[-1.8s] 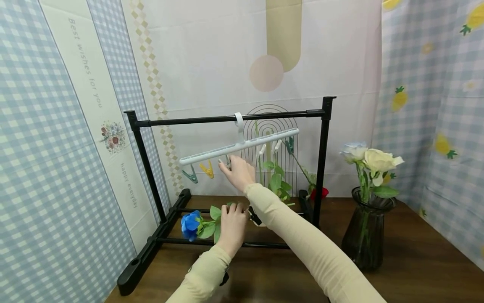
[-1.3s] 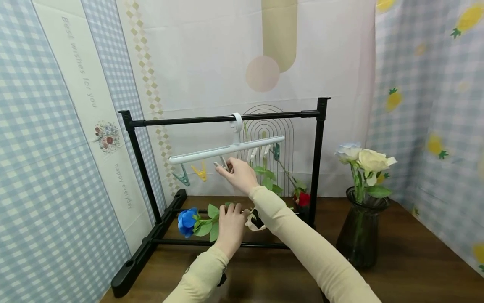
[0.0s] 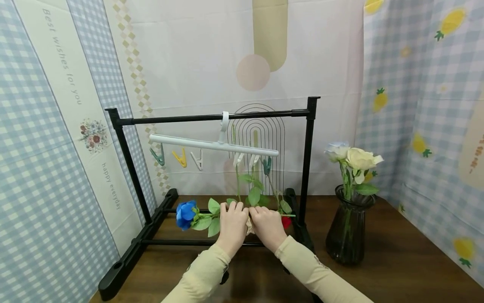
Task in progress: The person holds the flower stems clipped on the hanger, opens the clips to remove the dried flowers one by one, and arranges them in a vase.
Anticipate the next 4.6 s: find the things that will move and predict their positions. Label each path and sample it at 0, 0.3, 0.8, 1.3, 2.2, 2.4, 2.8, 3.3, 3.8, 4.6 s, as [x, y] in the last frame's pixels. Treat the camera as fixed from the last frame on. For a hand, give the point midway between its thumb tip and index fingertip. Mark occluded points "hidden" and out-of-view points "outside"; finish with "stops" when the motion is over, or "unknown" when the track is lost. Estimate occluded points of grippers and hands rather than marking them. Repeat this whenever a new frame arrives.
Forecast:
blue rose: [206, 216] [209, 211] [218, 218] [247, 165] [332, 129] [341, 135] [347, 142] [352, 146] [348, 150] [347, 155]
left hand: [247, 216] [248, 215] [260, 206] [292, 219] [336, 223] [338, 222] [340, 219] [350, 217] stops
right hand: [253, 215] [256, 216] [266, 209] [296, 176] [350, 165] [350, 169] [351, 177] [354, 180] [356, 181] [355, 188]

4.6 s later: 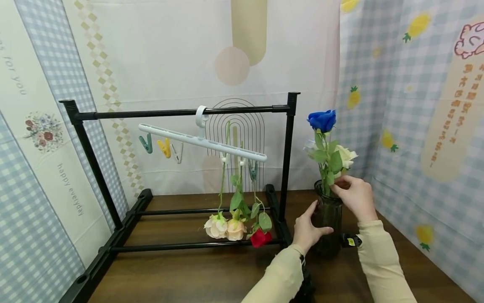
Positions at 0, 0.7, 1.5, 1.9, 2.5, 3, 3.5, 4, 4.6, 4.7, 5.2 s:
blue rose: [325, 151] [321, 163] stops
pale peach rose with bare stem: [221, 201] [221, 201] [221, 201] [221, 201] [222, 196] [228, 204] [227, 205] [228, 206] [225, 209] [221, 211] [199, 204]
pale blue clip hanger: [202, 141] [202, 141] [202, 141] [202, 141] [202, 141] [201, 143] [202, 145] [202, 145] [208, 144] [208, 145] [212, 144]
left hand: [327, 213] [327, 214] [310, 213] [249, 171] [226, 174] [230, 180] [229, 181] [231, 183] [230, 185] [228, 185] [213, 188]
right hand: [333, 184] [333, 187] [306, 171] [266, 173] [230, 163] [225, 158] [225, 160] [227, 162] [230, 161] [231, 161] [237, 160]

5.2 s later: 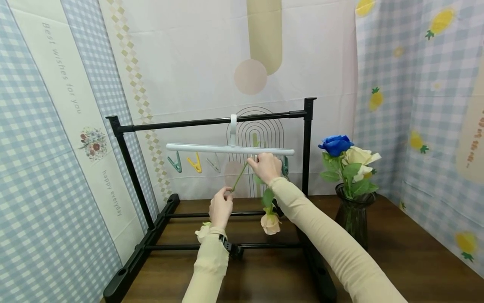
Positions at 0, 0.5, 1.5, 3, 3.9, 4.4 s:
pale peach rose with bare stem: [221, 205] [205, 210] [219, 206] [225, 212] [230, 213] [243, 187]
left hand: [234, 191] [220, 200] [238, 201] [250, 211] [260, 208] [272, 206]
right hand: [255, 164] [255, 164] [256, 166] [263, 209] [269, 207] [285, 188]

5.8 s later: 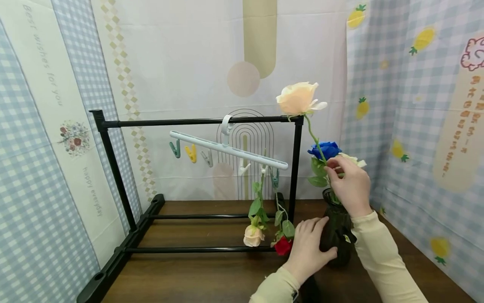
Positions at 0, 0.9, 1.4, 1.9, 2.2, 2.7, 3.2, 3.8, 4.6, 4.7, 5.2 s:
pale peach rose with bare stem: [314, 137] [341, 144] [346, 150] [345, 156] [344, 158] [340, 161] [335, 166] [344, 173] stops
left hand: [333, 231] [335, 226] [339, 227] [337, 224] [337, 224] [337, 223] [336, 223] [336, 223] [326, 227] [320, 229] [262, 184]
right hand: [327, 165] [342, 172] [345, 178] [344, 184] [343, 186] [342, 192] [339, 197] [343, 190] [327, 196] [322, 197] [277, 183]

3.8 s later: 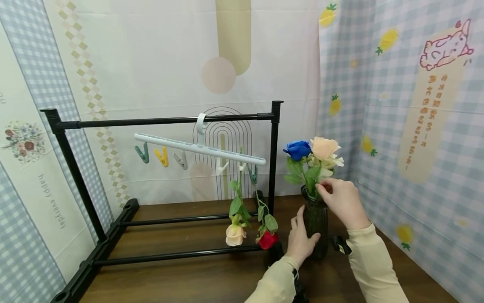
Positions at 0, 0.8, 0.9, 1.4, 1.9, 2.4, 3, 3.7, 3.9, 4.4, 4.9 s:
peach rose with leafy stem: [237, 210] [237, 210] [237, 210] [237, 210] [239, 210] [241, 215] [241, 219] [240, 222] [233, 224] [200, 217] [194, 224]
left hand: [314, 218] [304, 223] [299, 226] [241, 183] [241, 174] [243, 178] [244, 180] [241, 183] [238, 184] [230, 187] [231, 202]
right hand: [319, 186] [305, 193] [300, 194] [256, 182] [246, 182] [246, 175] [242, 169] [243, 171] stops

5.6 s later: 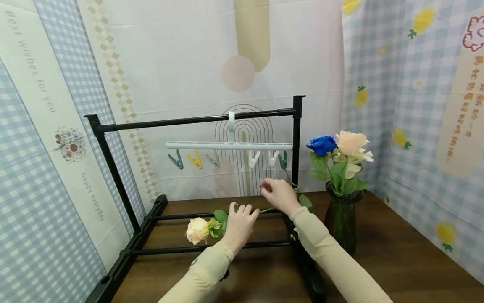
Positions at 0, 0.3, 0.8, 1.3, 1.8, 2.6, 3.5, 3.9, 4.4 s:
peach rose with leafy stem: [219, 223] [217, 223] [215, 217] [217, 214] [223, 211] [261, 157] [336, 118] [354, 117] [352, 127]
left hand: [257, 214] [255, 215] [252, 210] [255, 213] [262, 210] [283, 230] [325, 231] [328, 226] [335, 223]
right hand: [262, 188] [260, 210] [260, 211] [266, 213] [270, 208] [290, 183] [331, 154] [348, 152] [351, 159]

